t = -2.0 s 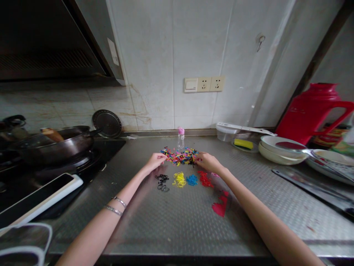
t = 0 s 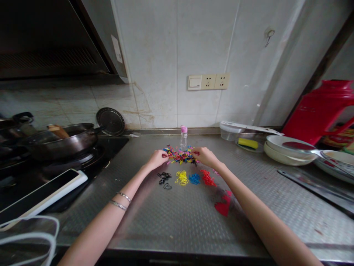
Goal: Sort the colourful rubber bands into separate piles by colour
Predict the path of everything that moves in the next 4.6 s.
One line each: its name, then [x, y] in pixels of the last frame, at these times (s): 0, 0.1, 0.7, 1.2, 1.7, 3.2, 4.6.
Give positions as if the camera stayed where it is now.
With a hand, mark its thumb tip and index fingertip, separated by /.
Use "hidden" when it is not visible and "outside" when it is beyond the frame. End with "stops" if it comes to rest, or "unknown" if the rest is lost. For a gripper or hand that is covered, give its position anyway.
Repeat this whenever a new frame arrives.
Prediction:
pink rubber band: hidden hidden [174, 161] [218, 168] hidden hidden hidden
left hand: [169, 158]/[169, 159] [170, 161]/[169, 162] [175, 160]/[176, 162] [219, 168]/[218, 168] [179, 150]/[180, 151] [177, 157]/[177, 158] [182, 162]/[182, 165]
right hand: [193, 154]/[192, 155] [193, 154]/[192, 156] [201, 150]/[198, 150] [211, 147]/[208, 146] [205, 157]/[203, 158] [219, 164]/[219, 164] [197, 162]/[194, 162]

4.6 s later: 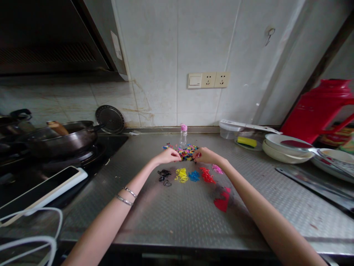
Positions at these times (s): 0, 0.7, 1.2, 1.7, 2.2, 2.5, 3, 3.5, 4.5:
left hand: [181, 160]/[181, 162] [176, 152]/[175, 155] [172, 151]/[172, 153] [168, 148]/[168, 150] [168, 150]/[169, 152] [172, 156]/[172, 157] [172, 159]/[172, 161] [180, 158]/[179, 161] [175, 162]/[176, 163]
right hand: [196, 160]/[193, 160] [197, 159]/[192, 160] [198, 150]/[196, 150] [183, 153]/[182, 153] [172, 164]/[168, 164] [193, 150]/[191, 151] [199, 155]/[197, 156] [199, 162]/[196, 162] [177, 160]/[174, 156]

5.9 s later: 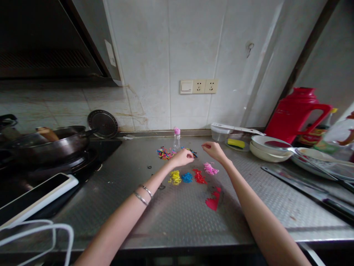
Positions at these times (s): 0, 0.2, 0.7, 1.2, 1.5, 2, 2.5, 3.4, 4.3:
black rubber band: [149, 167] [149, 167] [150, 167] [154, 170] [155, 174] hidden hidden hidden hidden
left hand: [194, 160]/[194, 161] [163, 161]/[164, 161] [149, 167]/[150, 166] [153, 169]/[153, 170] [157, 167]/[157, 168] [167, 159]/[167, 161] [175, 160]/[172, 161] [172, 160]/[172, 161] [176, 158]/[177, 157]
right hand: [204, 148]/[202, 147] [197, 154]/[195, 154] [194, 162]/[192, 162] [192, 162]/[192, 162] [193, 161]/[192, 162] [207, 158]/[206, 160] [206, 156]/[207, 158] [190, 158]/[188, 158] [176, 162]/[174, 163]

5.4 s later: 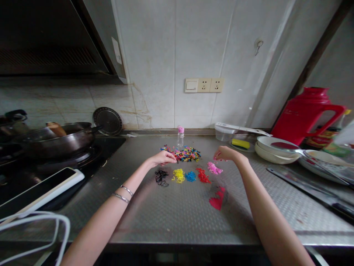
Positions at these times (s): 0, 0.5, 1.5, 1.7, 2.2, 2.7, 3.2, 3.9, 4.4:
black rubber band: hidden hidden [169, 163] [163, 170] hidden hidden hidden hidden hidden
black rubber band: hidden hidden hidden hidden hidden hidden hidden [180, 154] [188, 148]
left hand: [177, 162]/[177, 163] [175, 161]/[175, 162] [169, 163]/[170, 165] [163, 169]/[163, 170] [170, 157]/[170, 159] [172, 159]/[172, 159] [167, 162]/[167, 161] [181, 156]/[182, 155] [178, 155]/[178, 155]
right hand: [218, 159]/[215, 160] [207, 155]/[203, 156] [185, 161]/[185, 162] [185, 162]/[184, 162] [185, 159]/[185, 161] [186, 157]/[185, 159] [186, 158]/[185, 160] [182, 153]/[181, 156] [189, 148]/[188, 150]

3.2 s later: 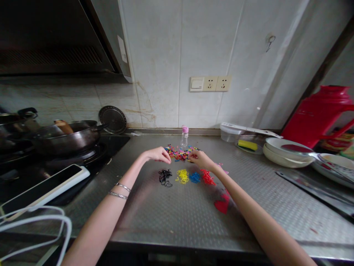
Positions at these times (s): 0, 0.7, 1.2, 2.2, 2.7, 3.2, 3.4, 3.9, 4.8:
black rubber band: hidden [184, 154] [192, 148] [169, 177] hidden hidden hidden hidden hidden
blue rubber band: hidden [183, 153] [180, 152] [179, 153] [185, 158] [195, 165] hidden hidden hidden
left hand: [171, 162]/[171, 161] [185, 156]/[186, 155] [182, 155]/[182, 155] [180, 153]/[178, 158] [185, 162]/[185, 164] [192, 167]/[195, 165] [185, 158]/[187, 158] [174, 165]/[174, 165] [175, 157]/[175, 158]
right hand: [190, 158]/[189, 161] [186, 154]/[185, 156] [194, 148]/[193, 150] [174, 177]/[170, 178] [189, 151]/[188, 152] [203, 158]/[201, 157] [206, 160]/[202, 159] [205, 161]/[201, 161] [203, 159]/[198, 159]

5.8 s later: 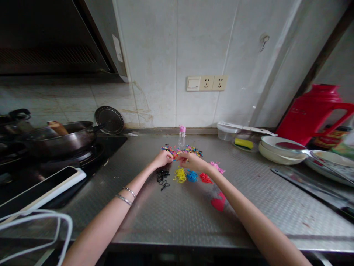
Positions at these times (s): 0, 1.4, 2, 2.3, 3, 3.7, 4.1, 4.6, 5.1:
yellow rubber band: [175, 160] [174, 177] stops
yellow rubber band: hidden hidden hidden hidden hidden hidden hidden [169, 151] [182, 171]
left hand: [172, 160]/[173, 161] [183, 158]/[183, 160] [180, 156]/[180, 158] [174, 154]/[174, 156] [168, 156]/[168, 156] [168, 157]/[170, 156] [171, 156]/[170, 156] [170, 152]/[171, 152] [181, 172]/[182, 172]
right hand: [184, 164]/[177, 162] [197, 158]/[196, 157] [201, 154]/[201, 154] [192, 157]/[191, 157] [184, 170]/[181, 170] [190, 161]/[187, 162] [190, 161]/[188, 162] [191, 158]/[188, 157] [193, 156]/[189, 155]

